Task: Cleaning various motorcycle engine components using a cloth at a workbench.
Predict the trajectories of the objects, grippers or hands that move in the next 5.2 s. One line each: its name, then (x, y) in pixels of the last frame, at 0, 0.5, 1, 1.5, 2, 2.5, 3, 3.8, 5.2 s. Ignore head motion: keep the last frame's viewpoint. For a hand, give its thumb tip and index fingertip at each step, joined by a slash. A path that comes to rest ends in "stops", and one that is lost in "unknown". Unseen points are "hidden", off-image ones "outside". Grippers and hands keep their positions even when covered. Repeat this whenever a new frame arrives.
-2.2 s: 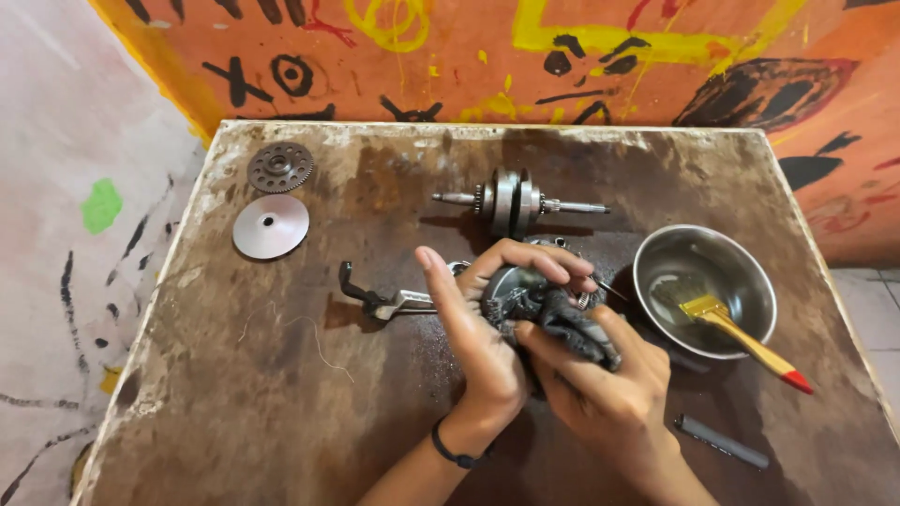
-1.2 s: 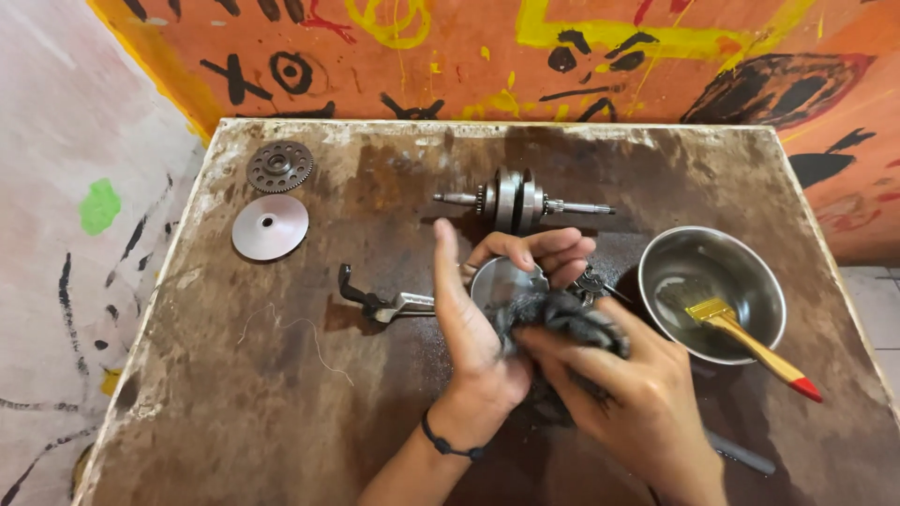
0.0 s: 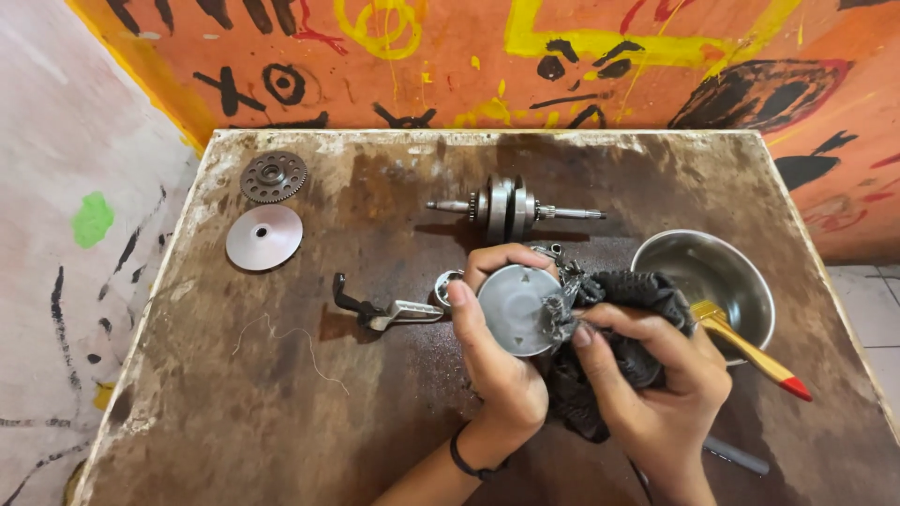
round gray metal engine part: (522, 309) (527, 315) (561, 334) (550, 329) (518, 309) (572, 332) (554, 343) (508, 306) (514, 331)
gray striped cleaning cloth: (619, 335) (626, 329) (589, 402) (579, 400) (601, 301) (642, 282) (657, 283) (565, 358) (590, 382)
left hand: (448, 284)/(525, 263) (462, 285)/(537, 269) (519, 299)/(593, 310) (479, 280)/(572, 294) (461, 283)/(537, 274) (526, 305)/(575, 285) (461, 306)/(556, 299) (439, 268)/(540, 292) (444, 286)/(539, 295)
right hand: (578, 334)/(592, 319) (597, 325)/(610, 314) (583, 338)/(587, 323) (600, 310)/(578, 317) (608, 341)/(664, 265) (633, 300)/(666, 295) (631, 335)/(696, 328) (541, 360)/(573, 331) (587, 393)/(572, 360)

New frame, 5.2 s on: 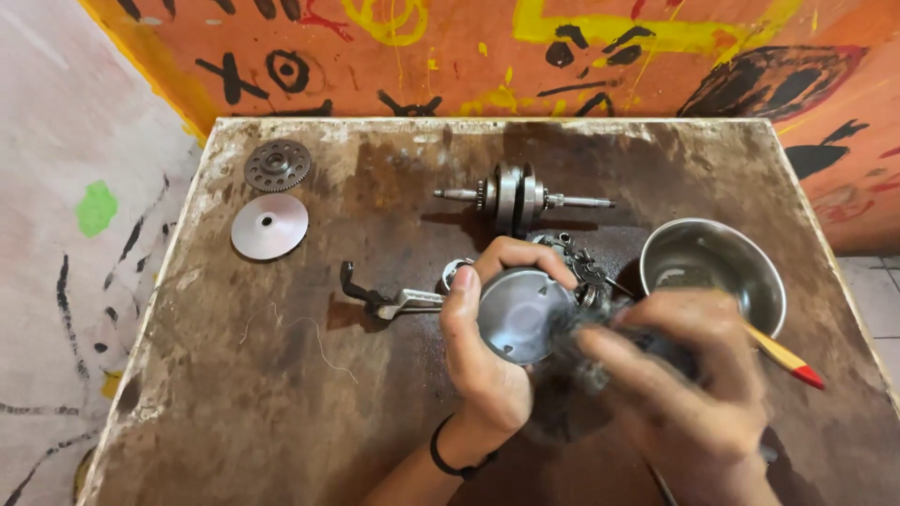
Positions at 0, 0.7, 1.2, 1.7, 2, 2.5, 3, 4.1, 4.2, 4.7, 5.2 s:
round gray metal engine part: (523, 315) (523, 319) (507, 331) (532, 327) (538, 326) (542, 331) (542, 334) (521, 323) (533, 325) (530, 329) (525, 337)
gray striped cleaning cloth: (598, 365) (585, 385) (593, 383) (589, 383) (591, 377) (598, 385) (601, 387) (597, 373) (601, 360) (600, 361) (599, 373)
left hand: (454, 271)/(547, 280) (455, 273)/(544, 283) (446, 295)/(535, 292) (439, 302)/(574, 311) (440, 309)/(578, 319) (446, 317)/(587, 318) (450, 326)/(589, 320) (474, 298)/(552, 295) (477, 300)/(556, 291) (480, 300)/(528, 280) (478, 312)/(523, 288)
right hand: (594, 378)/(581, 344) (592, 393)/(563, 361) (596, 378)/(577, 330) (590, 368)/(571, 327) (588, 375)/(568, 338) (594, 372)/(570, 336) (599, 376)/(567, 344) (593, 366)/(568, 336) (602, 375)/(568, 339) (595, 362)/(573, 318) (600, 378)/(578, 327)

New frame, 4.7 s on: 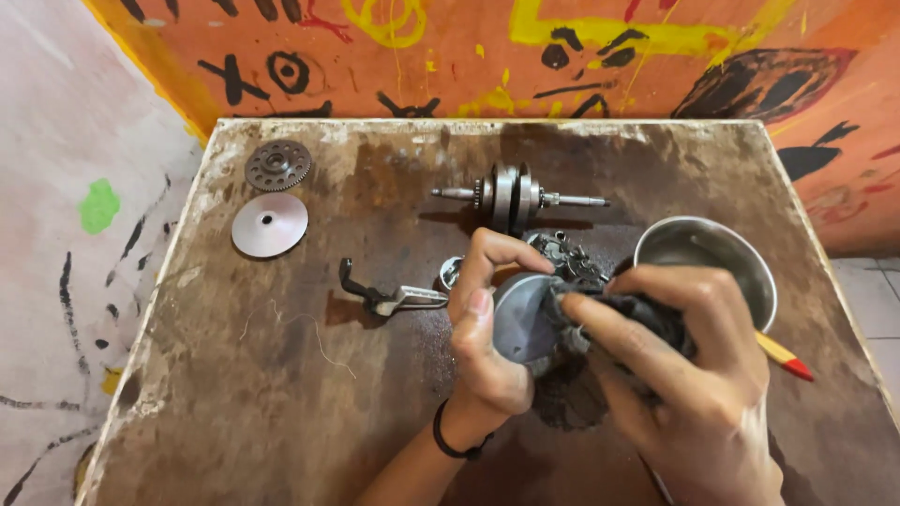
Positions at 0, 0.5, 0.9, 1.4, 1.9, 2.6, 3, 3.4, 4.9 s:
round gray metal engine part: (529, 318) (524, 325) (519, 329) (516, 328) (502, 315) (522, 307) (534, 314) (537, 309) (544, 326)
gray striped cleaning cloth: (598, 349) (596, 360) (601, 367) (599, 370) (587, 368) (602, 348) (596, 378) (597, 364) (611, 336)
left hand: (480, 288)/(527, 271) (477, 300)/(522, 278) (479, 311)/(526, 283) (472, 312)/(522, 284) (447, 289)/(508, 247) (459, 294)/(543, 278) (493, 287)/(562, 303) (492, 281)/(564, 295) (518, 294)/(574, 293)
right hand: (593, 351)/(572, 307) (597, 367)/(576, 315) (599, 362)/(579, 313) (596, 363)/(578, 310) (571, 381)/(553, 335) (571, 391)/(544, 351) (585, 399)/(549, 373) (590, 399)/(547, 361) (585, 359)/(569, 324)

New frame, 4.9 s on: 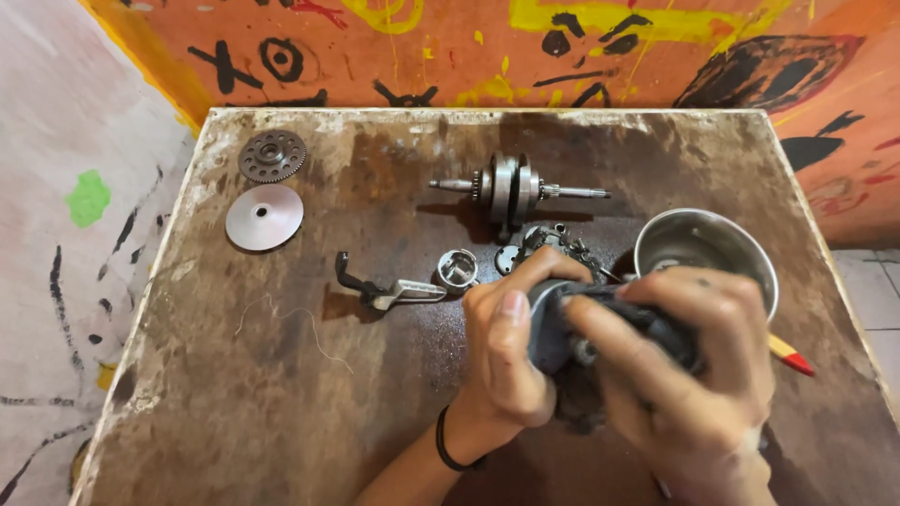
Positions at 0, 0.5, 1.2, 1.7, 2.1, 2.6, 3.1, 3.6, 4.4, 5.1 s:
round gray metal engine part: (551, 325) (550, 326) (573, 344) (573, 330) (598, 309) (565, 299) (569, 303) (571, 316) (560, 289) (569, 314)
gray striped cleaning cloth: (619, 335) (624, 331) (638, 343) (629, 357) (619, 370) (595, 362) (576, 374) (593, 364) (586, 348) (594, 369)
left hand: (525, 292)/(581, 291) (507, 289)/(583, 297) (571, 397)/(582, 307) (546, 356)/(575, 303) (598, 281)/(585, 286) (519, 253)/(543, 285) (545, 234)/(550, 280) (547, 243)/(561, 287) (531, 220)/(548, 273) (531, 243)/(553, 301)
right hand: (592, 358)/(577, 323) (593, 348)/(573, 322) (621, 355)/(610, 312) (599, 360)/(619, 295) (626, 308)/(635, 297) (558, 348)/(595, 298) (591, 314)/(604, 304) (596, 306)/(609, 294) (582, 286)/(618, 274) (581, 322)/(613, 308)

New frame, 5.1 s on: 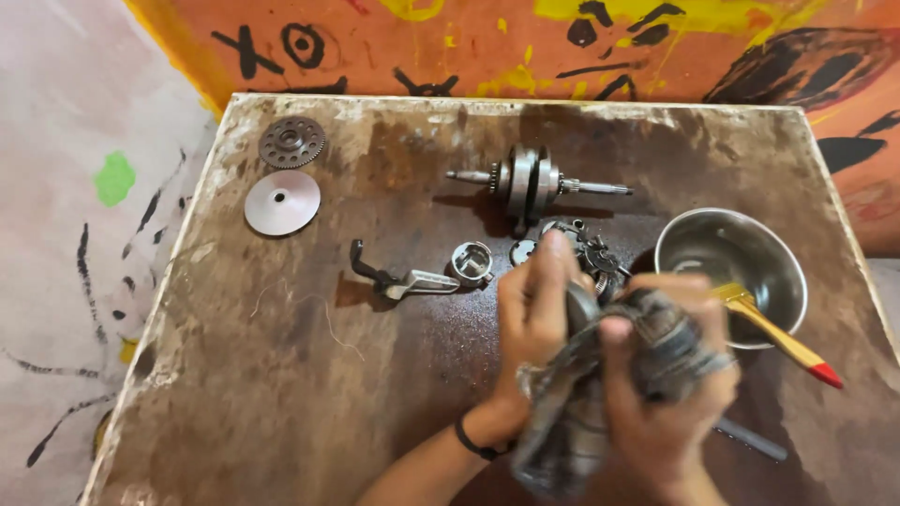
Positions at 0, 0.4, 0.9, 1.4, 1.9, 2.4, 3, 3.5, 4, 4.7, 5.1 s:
round gray metal engine part: (581, 309) (564, 319) (551, 315) (536, 302) (583, 282) (560, 285) (546, 287) (544, 278) (563, 283) (551, 284) (516, 272)
gray striped cleaning cloth: (605, 365) (588, 382) (588, 381) (575, 381) (598, 357) (660, 321) (591, 342) (576, 333) (611, 311) (601, 321) (591, 345)
left hand: (544, 237)/(565, 296) (538, 241)/(555, 295) (515, 228)/(539, 290) (491, 228)/(541, 274) (522, 220)/(623, 248) (492, 228)/(604, 283) (495, 243)/(583, 272) (529, 223)/(577, 254) (555, 236)/(631, 222) (525, 209)/(619, 245) (474, 200)/(548, 215)
right hand: (593, 318)/(627, 304) (580, 324)/(607, 311) (545, 356)/(590, 324) (576, 355)/(615, 315) (554, 332)/(625, 299) (693, 336)/(744, 298) (573, 376)/(609, 322) (592, 355)/(614, 293) (557, 328)/(621, 270) (580, 342)/(575, 282) (598, 360)/(576, 281)

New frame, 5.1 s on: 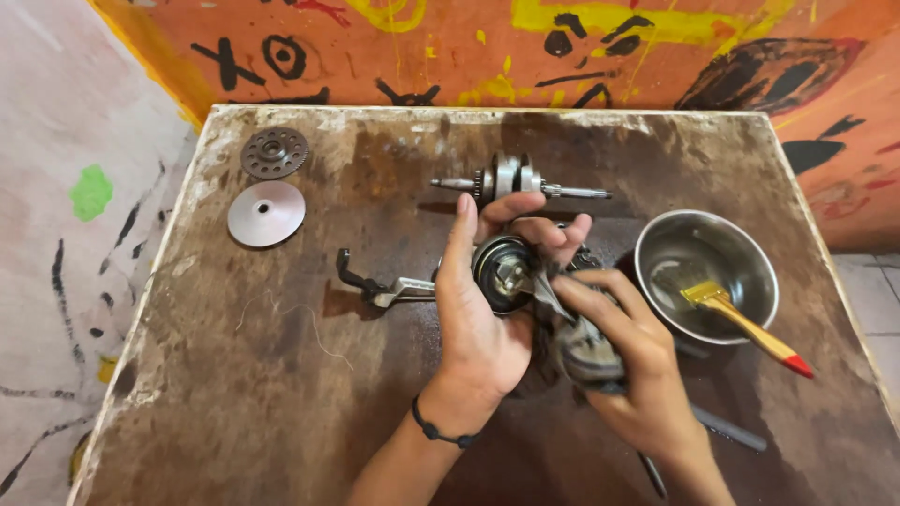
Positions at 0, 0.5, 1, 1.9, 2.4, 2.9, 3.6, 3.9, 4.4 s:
round gray metal engine part: (506, 274) (524, 285) (528, 289) (525, 278) (506, 284) (529, 292) (532, 312) (543, 315) (543, 322)
gray striped cleaning cloth: (579, 344) (606, 347) (598, 374) (591, 377) (590, 362) (602, 346) (615, 376) (629, 363) (631, 372)
left hand: (465, 204)/(536, 218) (481, 210)/(544, 242) (487, 213)/(544, 257) (489, 206)/(532, 247) (479, 202)/(512, 259) (490, 216)/(548, 263) (467, 349)/(569, 245) (489, 359)/(573, 255) (487, 361)/(578, 275)
right hand: (586, 359)/(564, 283) (595, 349)/(585, 288) (593, 382)/(585, 319) (591, 398)/(564, 327) (579, 380)/(566, 314) (598, 372)/(576, 298) (603, 392)/(588, 315) (609, 384)/(591, 315) (605, 385)/(595, 328)

